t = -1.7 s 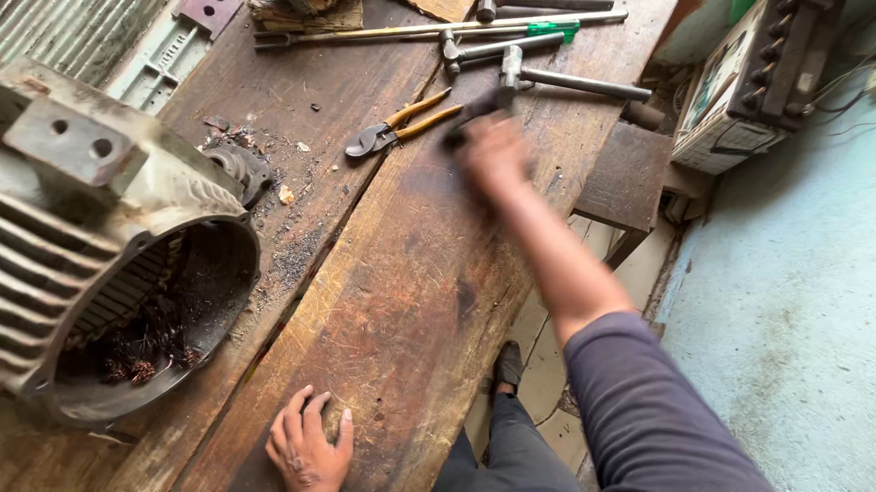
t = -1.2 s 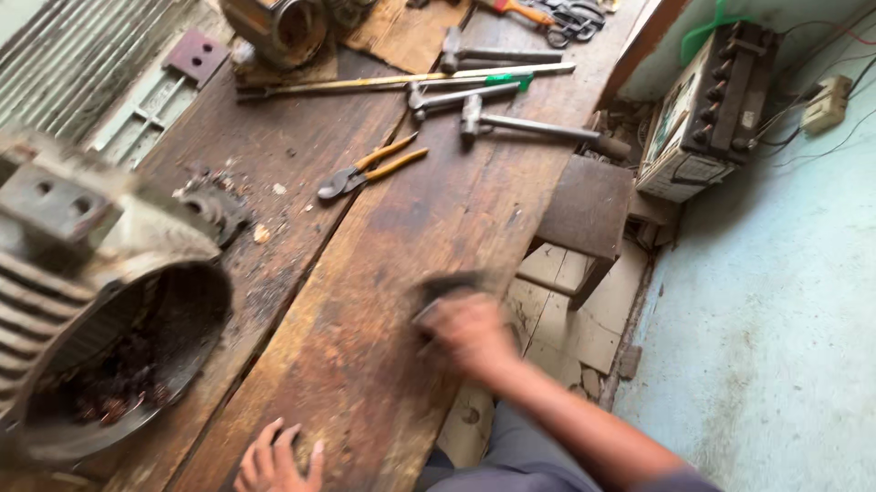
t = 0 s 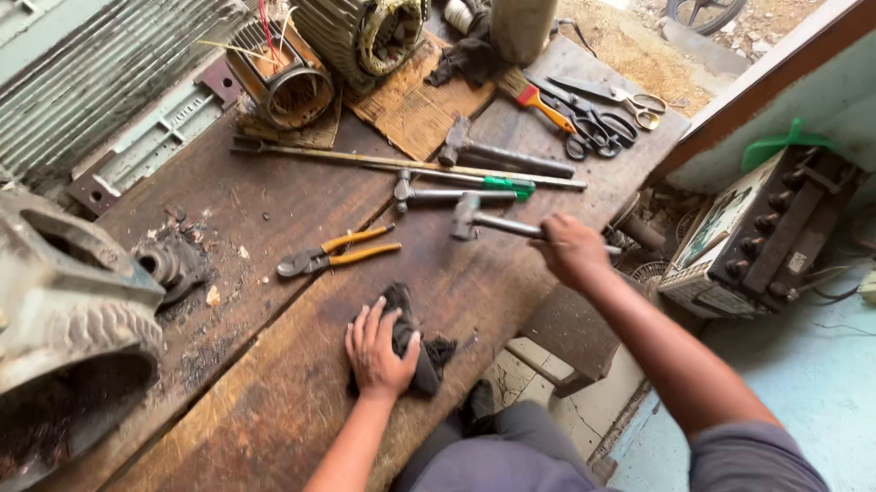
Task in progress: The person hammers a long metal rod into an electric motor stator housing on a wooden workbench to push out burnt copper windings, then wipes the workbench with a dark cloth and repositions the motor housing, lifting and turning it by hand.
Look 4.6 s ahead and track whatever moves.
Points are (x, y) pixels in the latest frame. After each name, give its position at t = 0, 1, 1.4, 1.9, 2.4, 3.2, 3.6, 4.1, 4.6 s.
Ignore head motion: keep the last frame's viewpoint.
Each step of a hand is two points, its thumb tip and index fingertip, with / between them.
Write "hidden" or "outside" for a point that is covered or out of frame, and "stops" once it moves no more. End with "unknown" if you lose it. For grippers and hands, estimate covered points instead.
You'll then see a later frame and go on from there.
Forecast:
dark cloth: (412, 342) (404, 348) (404, 345) (409, 341) (406, 346) (411, 341) (411, 345) (344, 338) (607, 358)
small sledgehammer with steel handle: (513, 227) (545, 151) stops
small ball-peen hammer with steel handle: (446, 194) (446, 194) (445, 187) (421, 204) (511, 122) (525, 142) (525, 142) (525, 142) hidden
yellow-handled cable cutters: (333, 253) (333, 253) (333, 253) (333, 253) (333, 253) (353, 227) (492, 117) (504, 141) (504, 141)
left hand: (418, 335)/(399, 310) (399, 339)/(384, 321) (401, 333)/(385, 317) (410, 331)/(393, 314) (404, 337)/(390, 322) (414, 332)/(398, 317) (408, 338)/(391, 317) (311, 405)/(283, 390) (323, 449)/(299, 433)
right hand: (530, 243)/(546, 236) (425, 205)/(419, 175) (379, 216)/(371, 202) (415, 199)/(419, 188) (496, 122)/(507, 108) (377, 246)/(371, 217) (496, 147)/(494, 123) (357, 339)/(327, 320) (583, 339)/(577, 316)

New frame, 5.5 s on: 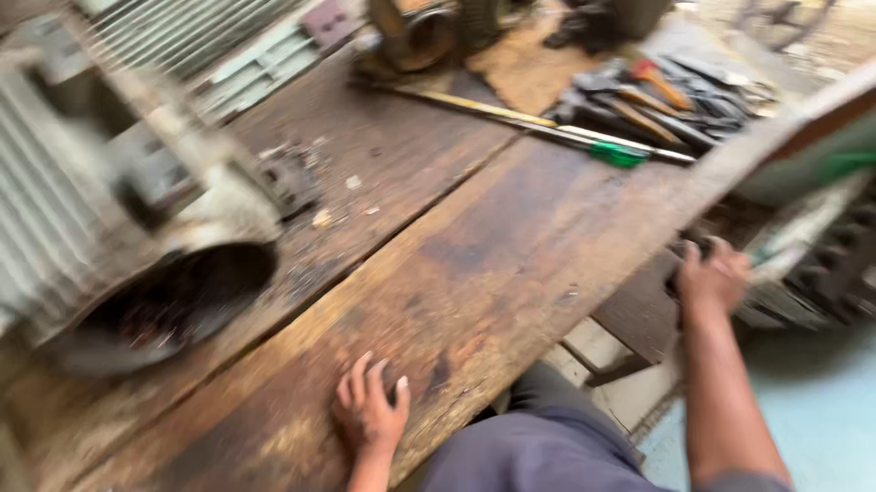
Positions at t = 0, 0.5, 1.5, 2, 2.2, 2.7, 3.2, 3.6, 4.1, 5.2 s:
dark cloth: (687, 269) (530, 245) (586, 221) stops
large finned motor housing: (123, 205) (123, 205) (123, 205) (123, 205) (123, 205) (123, 205) (123, 205) (123, 205) (88, 221) (72, 297)
dark round metal flange: (287, 183) (287, 183) (287, 183) (287, 183) (287, 183) (287, 183) (287, 183) (287, 183) (287, 183) (325, 171)
left hand: (402, 382)/(382, 364) (391, 374)/(372, 359) outside outside outside outside outside (26, 393)/outside outside outside
right hand: (677, 237)/(701, 230) (505, 266)/(504, 237) (524, 280)/(517, 247) outside outside outside (422, 422)/(411, 390) (443, 308)/(428, 281) (334, 223)/(311, 160) (341, 192)/(311, 140)

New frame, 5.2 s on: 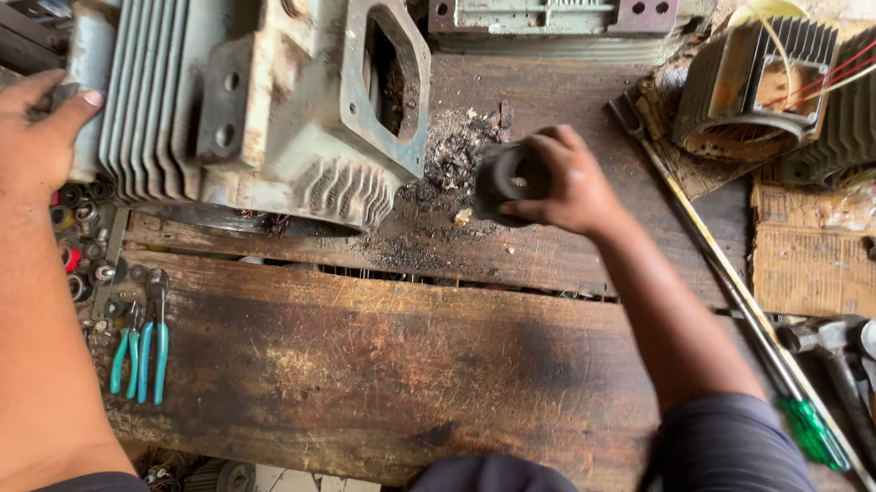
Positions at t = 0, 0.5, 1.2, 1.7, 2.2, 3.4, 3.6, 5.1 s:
dark cloth: (709, 445) (709, 445) (709, 445) (709, 445) (709, 445) hidden hidden (488, 384)
large finned motor housing: (246, 109) (246, 106) (245, 100) (244, 97) (247, 123) (144, 95) (150, 92) (255, 224)
dark round metal flange: (515, 180) (633, 218) stops
right hand: (510, 213)/(528, 142) (622, 239)/(654, 185) (426, 220)/(450, 141) (335, 199)/(371, 116) (345, 117)/(358, 88) (302, 80)/(315, 56) (320, 93)/(324, 46) (507, 448)/(504, 403)

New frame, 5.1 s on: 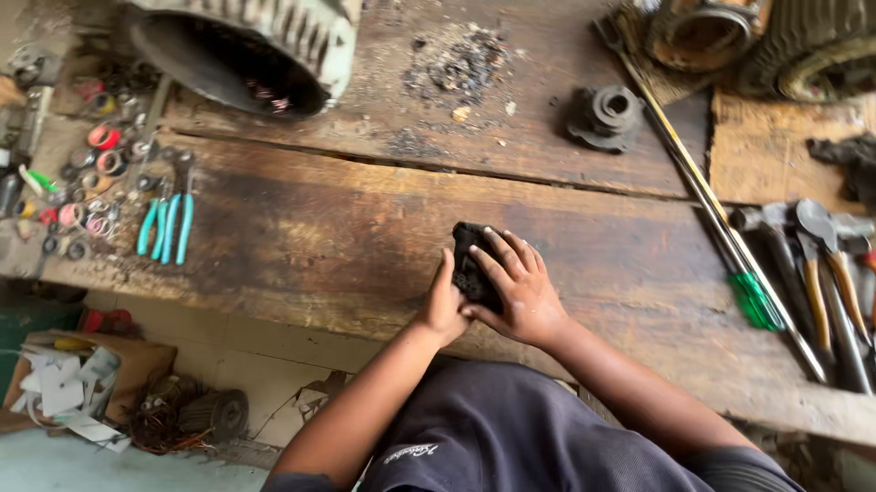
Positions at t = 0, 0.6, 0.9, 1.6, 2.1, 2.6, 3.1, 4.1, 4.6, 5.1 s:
dark cloth: (475, 267) (463, 246) (445, 243) (473, 104) (478, 79) (478, 59) (455, 173) (406, 152) (397, 123) (347, 150)
left hand: (442, 253)/(490, 252) (338, 265)/(316, 249) (351, 259)/(317, 245) (344, 267)/(313, 254) stops
right hand: (488, 303)/(487, 251) (470, 269)/(445, 244) (457, 266)/(431, 245) (483, 119)/(460, 111) (486, 100)/(468, 83) (484, 80)/(465, 58) (449, 187)/(413, 188) (385, 174)/(372, 161) (393, 127)/(373, 122) (349, 169)/(321, 162)

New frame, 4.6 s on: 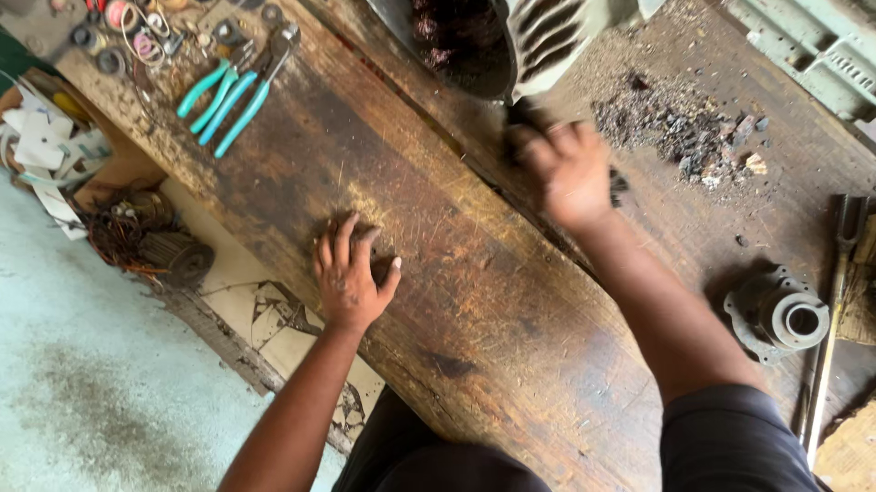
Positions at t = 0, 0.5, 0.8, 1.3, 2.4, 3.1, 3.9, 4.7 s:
dark cloth: (547, 144) (478, 146) (462, 134) (492, 141) (533, 144) (445, 115) (463, 110) (530, 132)
left hand: (394, 261)/(372, 229) (395, 260)/(373, 229) (394, 259)/(373, 227) (393, 258)/(372, 228) (387, 256)/(366, 228) (401, 260)/(375, 225) (425, 271)/(402, 229) (404, 266)/(383, 228)
right hand: (542, 150)/(525, 130) (465, 166)/(441, 143) (445, 164)/(437, 123) (521, 162)/(506, 142) (544, 189)/(539, 142) (401, 124)/(374, 88) (441, 150)/(441, 104) (540, 152)/(534, 134)

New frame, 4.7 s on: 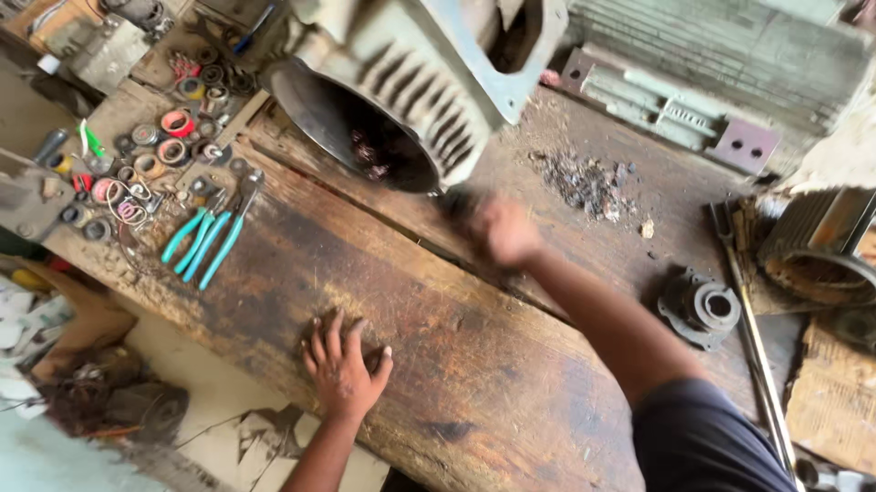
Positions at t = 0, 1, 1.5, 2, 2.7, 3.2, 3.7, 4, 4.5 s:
dark cloth: (465, 212) (388, 278) (248, 441) (371, 305) (303, 444) (340, 465) (506, 419) (524, 481) (371, 398)
left hand: (386, 350)/(360, 320) (334, 410)/(301, 387) outside outside outside outside/(307, 490) (378, 488)/(378, 464) (410, 445)/(423, 427) (361, 388)/(396, 385)
right hand: (478, 226)/(469, 213) (397, 289)/(388, 247) (284, 357)/(282, 350) (391, 336)/(394, 330) (273, 441)/(262, 434) (369, 447)/(352, 429) (523, 427)/(513, 410) outside (379, 401)/(404, 375)

